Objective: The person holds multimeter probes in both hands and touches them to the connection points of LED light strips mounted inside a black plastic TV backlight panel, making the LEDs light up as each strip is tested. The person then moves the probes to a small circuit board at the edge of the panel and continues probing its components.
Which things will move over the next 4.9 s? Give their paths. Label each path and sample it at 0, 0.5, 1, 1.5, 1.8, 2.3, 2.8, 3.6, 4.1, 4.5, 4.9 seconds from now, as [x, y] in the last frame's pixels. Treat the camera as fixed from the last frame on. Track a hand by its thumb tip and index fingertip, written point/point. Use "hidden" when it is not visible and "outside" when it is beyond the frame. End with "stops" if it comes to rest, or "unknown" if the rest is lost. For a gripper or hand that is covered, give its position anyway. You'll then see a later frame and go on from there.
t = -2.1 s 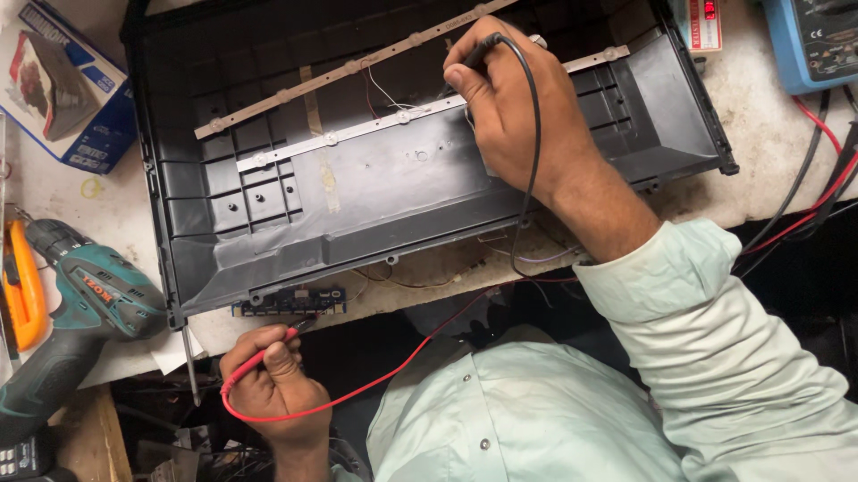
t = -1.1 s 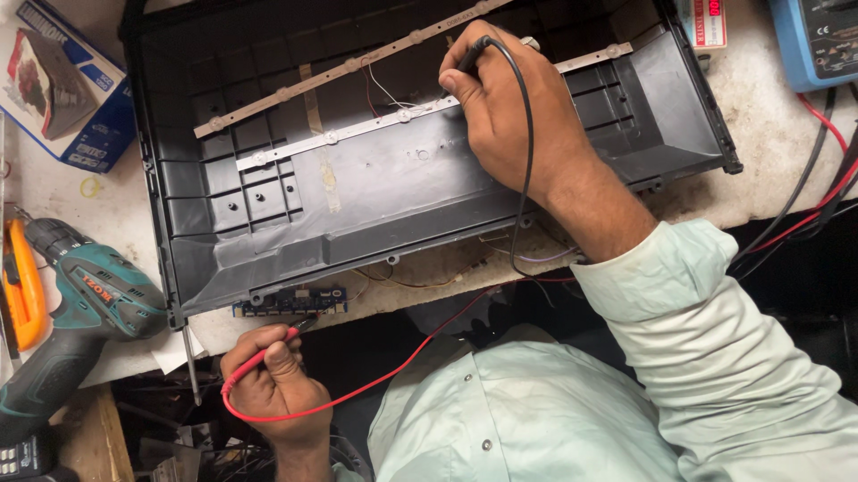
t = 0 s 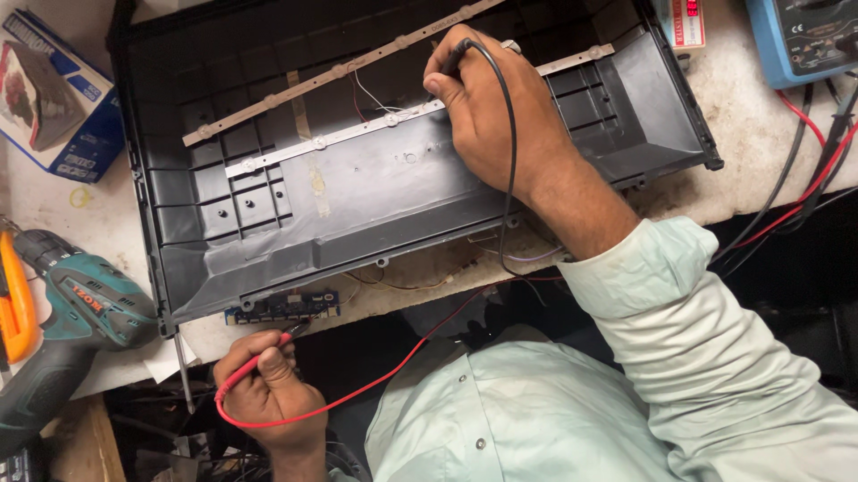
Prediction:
black multimeter probe: [449, 64] [452, 65] [453, 64] [453, 62] [452, 62] [450, 63] [452, 62] [451, 62] [450, 61] [424, 25] outside
right hand: [434, 75]/[442, 83] [436, 72]/[445, 83] [438, 74]/[443, 85] [437, 70]/[443, 81] [436, 68]/[442, 81] [434, 71]/[439, 83] [434, 70]/[439, 83] [435, 68]/[441, 80] [432, 68]/[438, 76] outside outside/[384, 4]

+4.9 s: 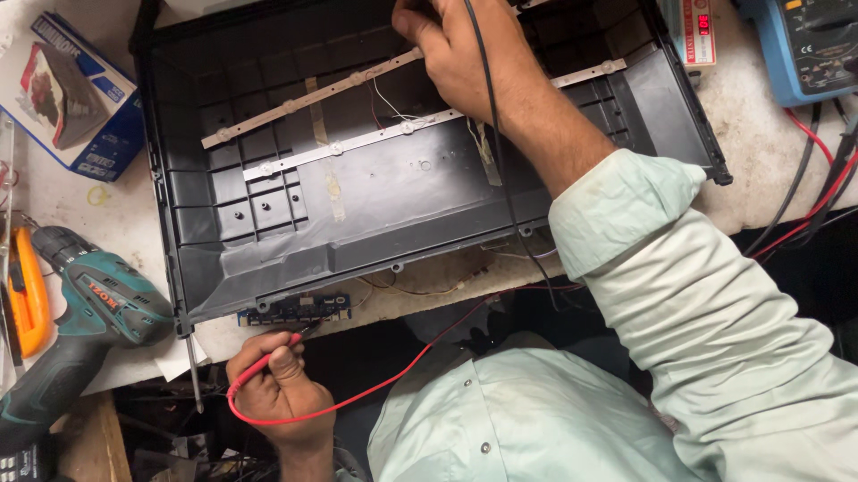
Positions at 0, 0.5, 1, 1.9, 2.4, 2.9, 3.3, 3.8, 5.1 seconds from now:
black multimeter probe: [421, 8] [417, 14] [409, 16] [404, 6] [399, 11] [398, 12] [399, 12] [400, 13] [439, 55]
right hand: [404, 15]/[406, 18] [403, 20]/[402, 28] [399, 23]/[401, 29] [399, 14]/[392, 17] [401, 21]/[393, 25] [393, 24]/[396, 22] [391, 24]/[397, 25] [391, 23]/[397, 27] [431, 20]/[447, 47]

